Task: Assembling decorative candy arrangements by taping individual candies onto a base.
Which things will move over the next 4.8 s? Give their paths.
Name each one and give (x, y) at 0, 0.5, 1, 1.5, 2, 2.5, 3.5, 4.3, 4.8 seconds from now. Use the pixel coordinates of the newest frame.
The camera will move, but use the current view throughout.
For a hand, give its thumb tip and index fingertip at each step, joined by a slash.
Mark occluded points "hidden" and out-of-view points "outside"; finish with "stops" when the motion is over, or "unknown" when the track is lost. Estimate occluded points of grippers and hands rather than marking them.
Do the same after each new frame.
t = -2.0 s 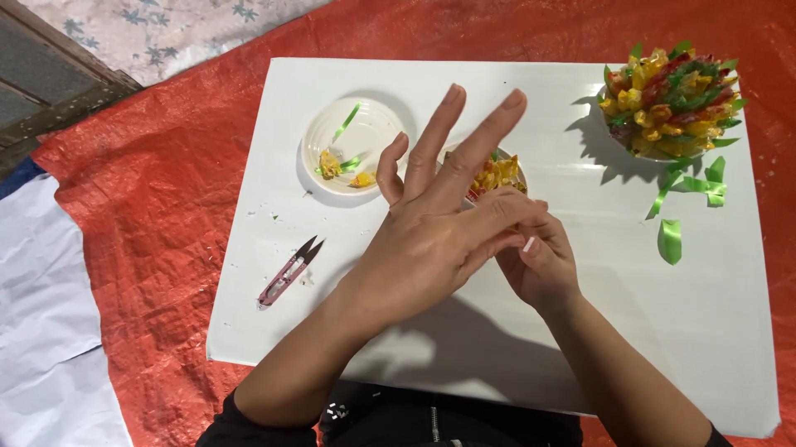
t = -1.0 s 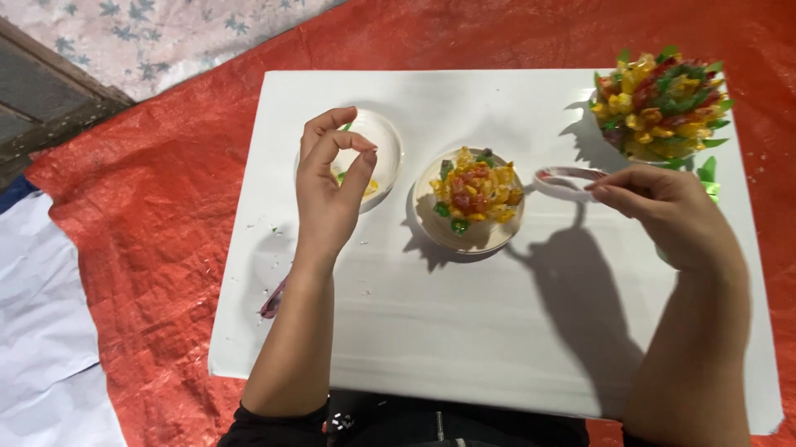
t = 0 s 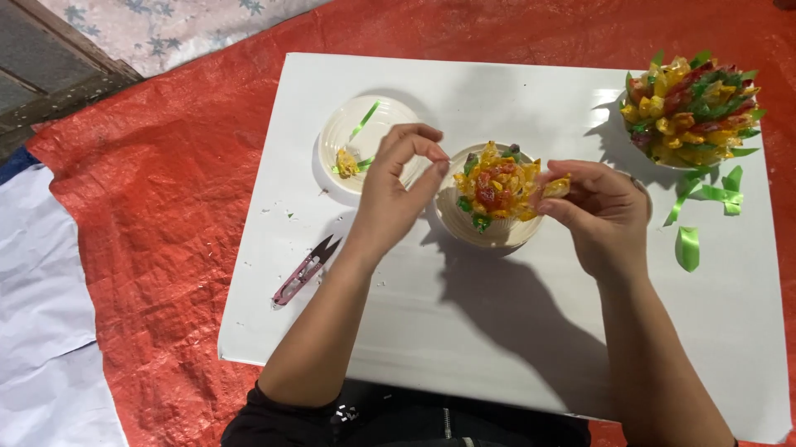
yellow wrapped candy: (553, 189) (535, 185) (539, 182) (517, 189) (507, 194) (504, 200) (551, 200) (530, 201) (513, 209)
left hand: (443, 163)/(443, 166) (487, 195)/(485, 194) (488, 194)/(486, 194) (489, 193)/(486, 192) (485, 190)/(484, 191) (488, 192)/(487, 191) (487, 193)/(484, 189) (497, 202)/(491, 197) (502, 208)/(498, 204)
right hand: (540, 205)/(551, 171) (535, 201)/(542, 159) (554, 193)/(551, 175) (531, 202)/(532, 184) (522, 205)/(517, 192) (503, 219)/(504, 189) (547, 210)/(560, 196) (522, 212)/(534, 186) (509, 220)/(516, 201)

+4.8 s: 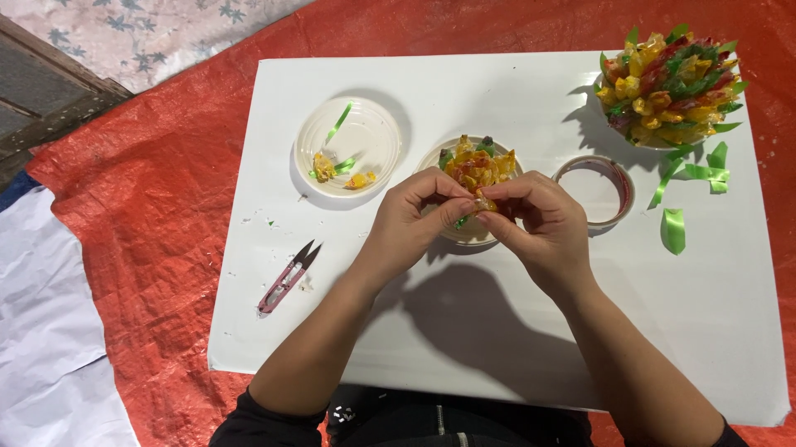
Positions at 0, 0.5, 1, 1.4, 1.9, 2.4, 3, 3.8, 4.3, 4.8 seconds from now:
left hand: (473, 204)/(469, 200) (472, 206)/(466, 203) (472, 206)/(466, 203) (473, 214)/(462, 210) (475, 218)/(471, 211) (493, 216)/(488, 211) (468, 200)/(467, 196) (467, 207)/(465, 205) (467, 206)/(464, 204) (465, 213)/(459, 212)
right hand: (483, 215)/(489, 195) (480, 218)/(483, 195) (478, 220)/(481, 197) (476, 222)/(477, 201) (477, 232)/(497, 173) (488, 220)/(482, 204) (495, 206)/(491, 189) (483, 218)/(479, 200) (484, 217)/(479, 197) (481, 222)/(475, 205)

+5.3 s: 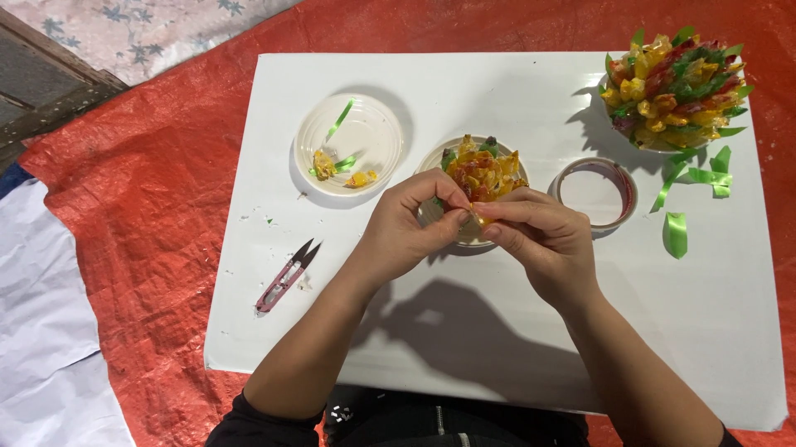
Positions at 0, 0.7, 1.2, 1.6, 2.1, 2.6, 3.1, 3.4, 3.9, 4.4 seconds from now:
yellow wrapped candy: (481, 219) (483, 209) (527, 191) (546, 174) (522, 217) (479, 219) (471, 234) (458, 233) stops
left hand: (469, 215)/(465, 213) (471, 210)/(469, 208) (458, 218)/(455, 220) (452, 302)/(438, 310) (479, 244)/(496, 203) (476, 234)/(475, 215) (471, 240)/(474, 226) (453, 239)/(456, 234) (461, 245)/(454, 243) (463, 243)/(454, 238)
right hand: (488, 226)/(480, 209) (491, 218)/(485, 201) (540, 193)/(527, 180) (548, 189)/(550, 165) (525, 229)/(553, 128) (547, 195)/(556, 121) (583, 153)/(555, 115) (514, 218)/(544, 120) (487, 243)/(536, 125) (474, 243)/(537, 129)

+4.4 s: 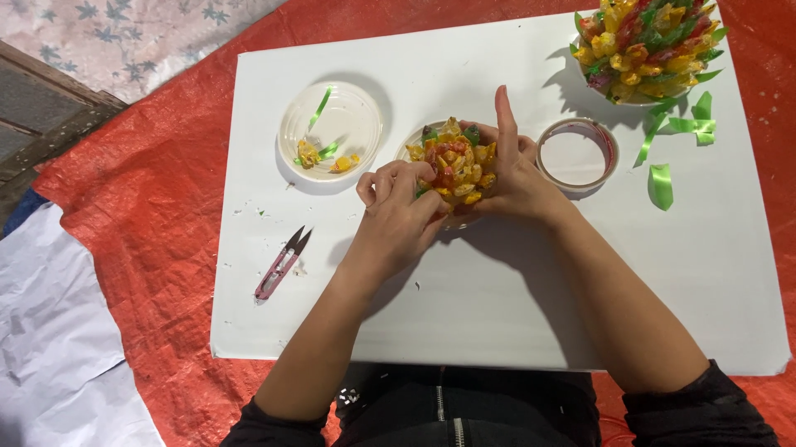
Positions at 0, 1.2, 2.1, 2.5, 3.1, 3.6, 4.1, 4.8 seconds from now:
left hand: (445, 214)/(436, 211) (445, 198)/(444, 197) (455, 203)/(444, 189) (449, 200)/(453, 200) (443, 201)/(424, 144) (444, 205)/(422, 126) (443, 204)/(422, 128) (440, 205)/(405, 124)
right hand: (458, 215)/(504, 93) (459, 209)/(487, 94) (451, 209)/(496, 92) (455, 207)/(492, 90) (450, 204)/(498, 89) (449, 209)/(498, 89) (446, 210)/(497, 89) (452, 207)/(509, 89)

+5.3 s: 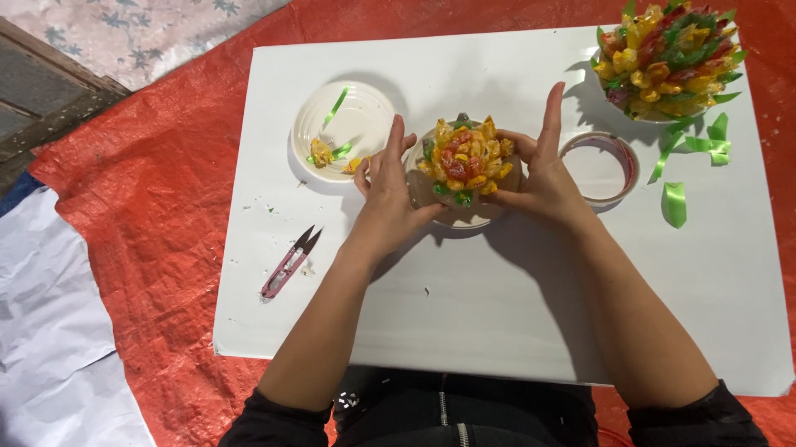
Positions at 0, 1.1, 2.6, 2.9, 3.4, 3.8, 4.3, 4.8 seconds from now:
left hand: (443, 212)/(396, 121) (441, 210)/(398, 117) (467, 213)/(404, 132) (446, 198)/(402, 125) (444, 204)/(406, 129) (444, 201)/(406, 122) (448, 197)/(410, 129) (441, 203)/(415, 135)
right hand: (480, 200)/(565, 88) (478, 212)/(569, 95) (487, 206)/(538, 88) (497, 174)/(550, 76) (546, 160)/(555, 96) (478, 204)/(545, 90) (475, 210)/(528, 90) (488, 196)/(541, 87)

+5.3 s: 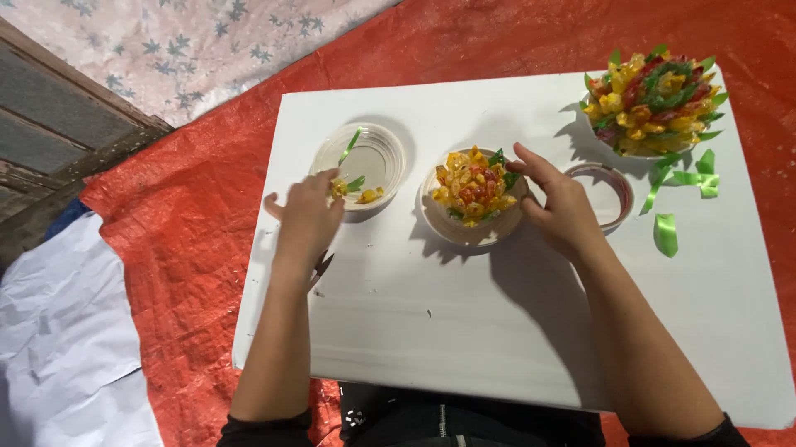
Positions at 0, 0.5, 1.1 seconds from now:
left hand: (338, 201)/(337, 172) (352, 183)/(339, 159) (268, 131)/(241, 87)
right hand: (530, 205)/(516, 143) (545, 196)/(523, 159) (684, 140)/(674, 120)

